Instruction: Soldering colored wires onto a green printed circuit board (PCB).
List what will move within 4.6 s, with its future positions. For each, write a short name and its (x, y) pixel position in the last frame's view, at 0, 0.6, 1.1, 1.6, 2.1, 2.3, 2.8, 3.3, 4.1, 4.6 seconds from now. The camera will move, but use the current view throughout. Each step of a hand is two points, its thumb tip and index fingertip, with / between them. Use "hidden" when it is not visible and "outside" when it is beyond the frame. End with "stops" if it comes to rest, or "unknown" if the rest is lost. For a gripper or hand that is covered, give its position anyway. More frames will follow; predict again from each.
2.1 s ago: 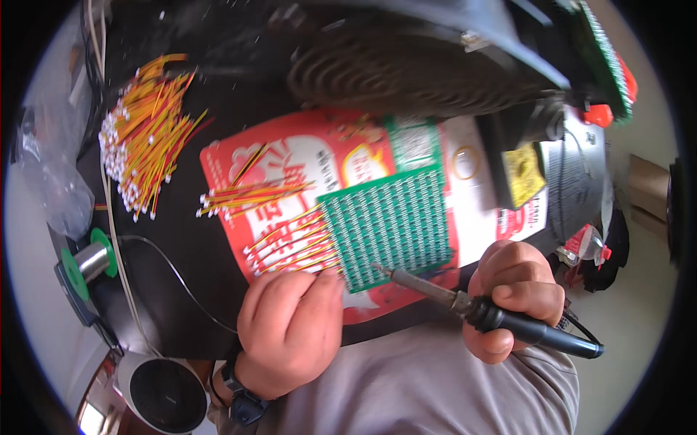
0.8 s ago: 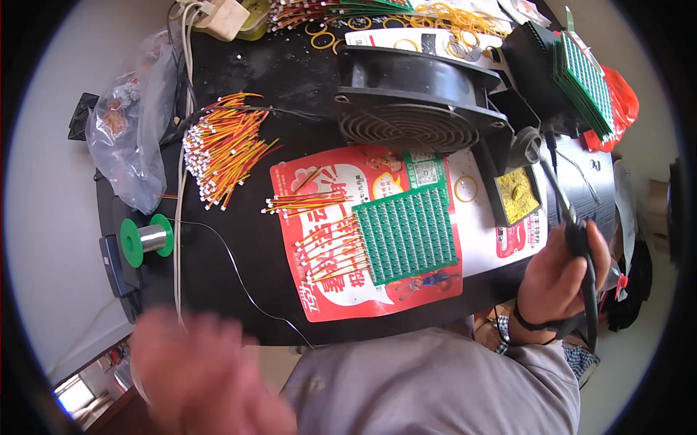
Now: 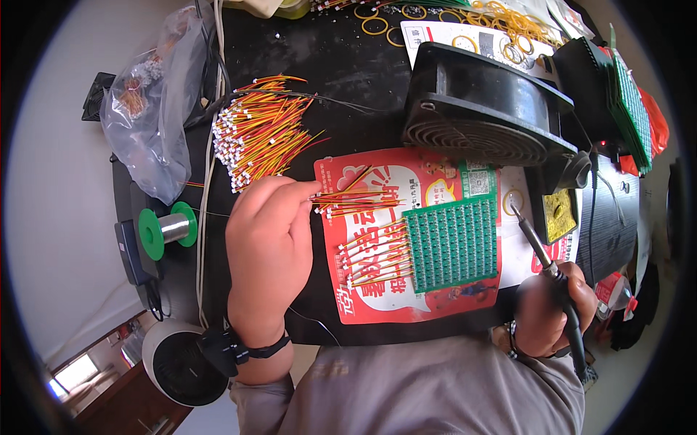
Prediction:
black-handled soldering iron: (558, 285) (545, 295) (504, 324) (496, 322) (486, 319) (486, 319) (479, 318) (480, 318) (488, 320) (480, 319)
red and yellow wire with white connector: (330, 196) (378, 326) (399, 311) (389, 295) (393, 284) (396, 281) (393, 283) stops
left hand: (301, 203)/(310, 190) (379, 316)/(376, 307) (390, 308)/(401, 296) (391, 299)/(401, 285) (387, 294)/(398, 285) stops
right hand: (553, 325)/(578, 278) (545, 327)/(559, 273) (484, 348)/(512, 306) (466, 347)/(499, 304) (462, 338)/(494, 302) (460, 337)/(494, 302) (458, 336)/(490, 302) (457, 337)/(490, 303) (467, 340)/(499, 304) (460, 338)/(492, 302)

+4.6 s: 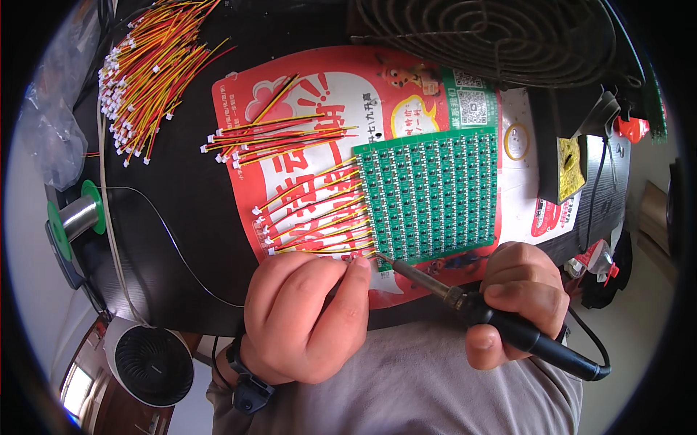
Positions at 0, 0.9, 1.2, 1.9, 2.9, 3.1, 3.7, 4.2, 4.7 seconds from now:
black-handled soldering iron: (479, 311) (487, 311) (487, 312) (478, 312) (494, 317) (503, 318) (504, 312) stops
red and yellow wire with white connector: (347, 259) (350, 257) (351, 265) (349, 259) (348, 257) (348, 258) (331, 259) stops
left hand: (340, 272)/(360, 262) (341, 272)/(362, 261) (343, 274)/(364, 267) (341, 272)/(362, 263) (340, 272)/(358, 263) (340, 276)/(357, 269) (239, 181)/(235, 170) (230, 185)/(226, 181) (228, 185)/(222, 179)
right hand: (450, 334)/(496, 288) (459, 338)/(505, 288) (459, 337)/(503, 289) (450, 336)/(495, 291) (468, 345)/(509, 295) (481, 348)/(518, 296) (485, 335)/(520, 292) (482, 330)/(521, 289) (484, 326)/(522, 287)

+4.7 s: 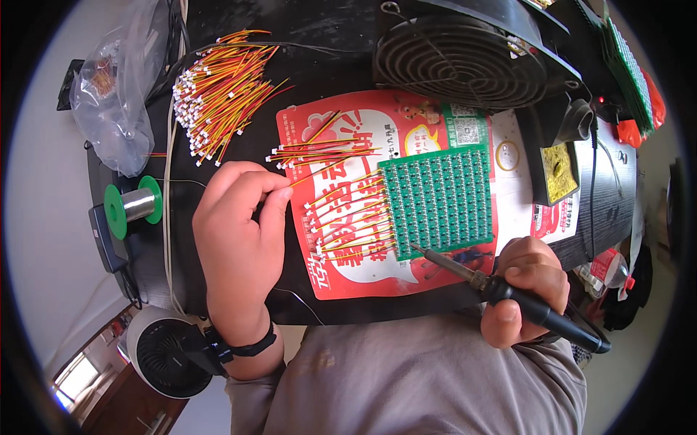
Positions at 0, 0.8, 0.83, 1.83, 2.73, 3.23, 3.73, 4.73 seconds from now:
black-handled soldering iron: (500, 290) (499, 291) (500, 292) (490, 296) (478, 294) (475, 295) (484, 298) (476, 297)
red and yellow wire with white connector: (310, 175) (269, 253) (279, 268) (369, 284) (375, 263) stops
left hand: (280, 191)/(276, 185) (254, 230)/(266, 221) (267, 244)/(278, 235) (369, 283)/(384, 269) (369, 274)/(380, 263) (368, 274)/(381, 264) (374, 280)/(383, 264) (369, 273)/(382, 265)
right hand: (484, 309)/(515, 272) (482, 310)/(514, 272) (482, 311)/(514, 273) (480, 318)/(503, 277) (458, 316)/(489, 275) (455, 316)/(486, 278) (462, 324)/(495, 281) (456, 321)/(488, 279)

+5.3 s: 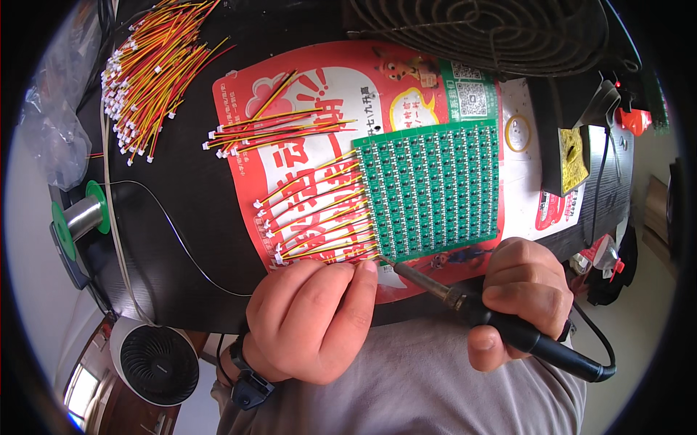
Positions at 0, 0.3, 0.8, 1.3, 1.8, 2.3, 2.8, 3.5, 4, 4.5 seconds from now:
black-handled soldering iron: (477, 311) (484, 314) (486, 313) (481, 315) (480, 314) (493, 319) (479, 314) stops

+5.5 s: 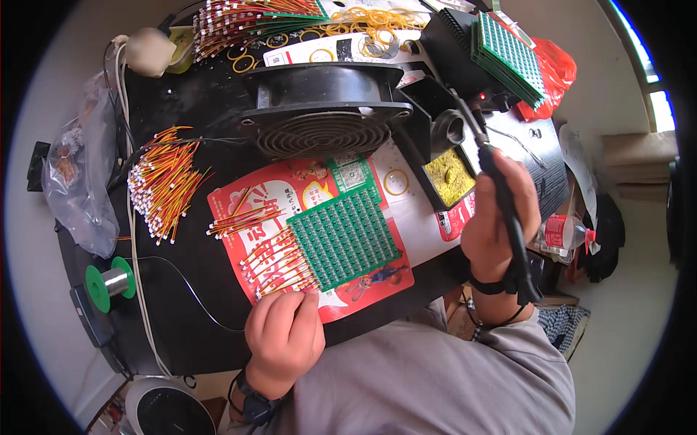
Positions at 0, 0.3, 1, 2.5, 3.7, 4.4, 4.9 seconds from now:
black-handled soldering iron: (491, 165) (514, 169) (502, 218) (444, 262) (441, 267) stops
red and yellow wire with white connector: (302, 293) (306, 291) (291, 302) hidden hidden hidden hidden
left hand: (307, 304)/(310, 295) (304, 303)/(313, 293) (304, 323)/(311, 305) (310, 306)/(310, 286) (297, 287)/(298, 260) (301, 286)/(292, 252) (308, 281)/(287, 244)
right hand: (479, 177)/(492, 156) (490, 178)/(500, 151) (523, 250)/(515, 198) (472, 287)/(457, 243) (464, 299)/(451, 255) stops

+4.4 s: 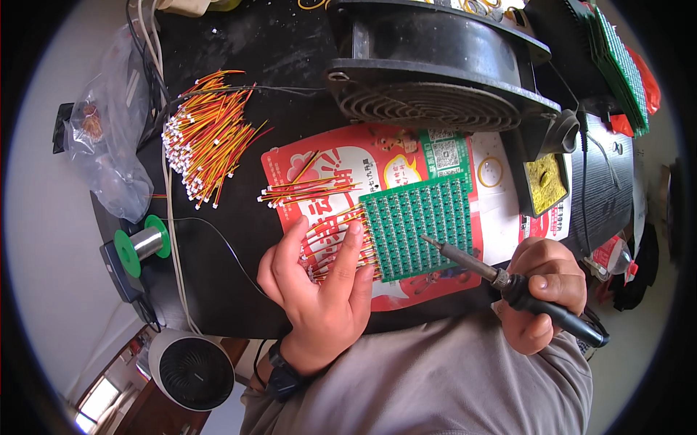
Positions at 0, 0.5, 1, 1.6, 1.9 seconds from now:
left hand: (360, 266)/(356, 229) (368, 262)/(352, 219) (366, 266)/(333, 222) (382, 291)/(383, 239) (384, 283)/(384, 239)
right hand: (528, 330)/(531, 284) (528, 329)/(534, 283) (529, 323)/(534, 278) (527, 317)/(534, 274) (538, 314)/(537, 274)

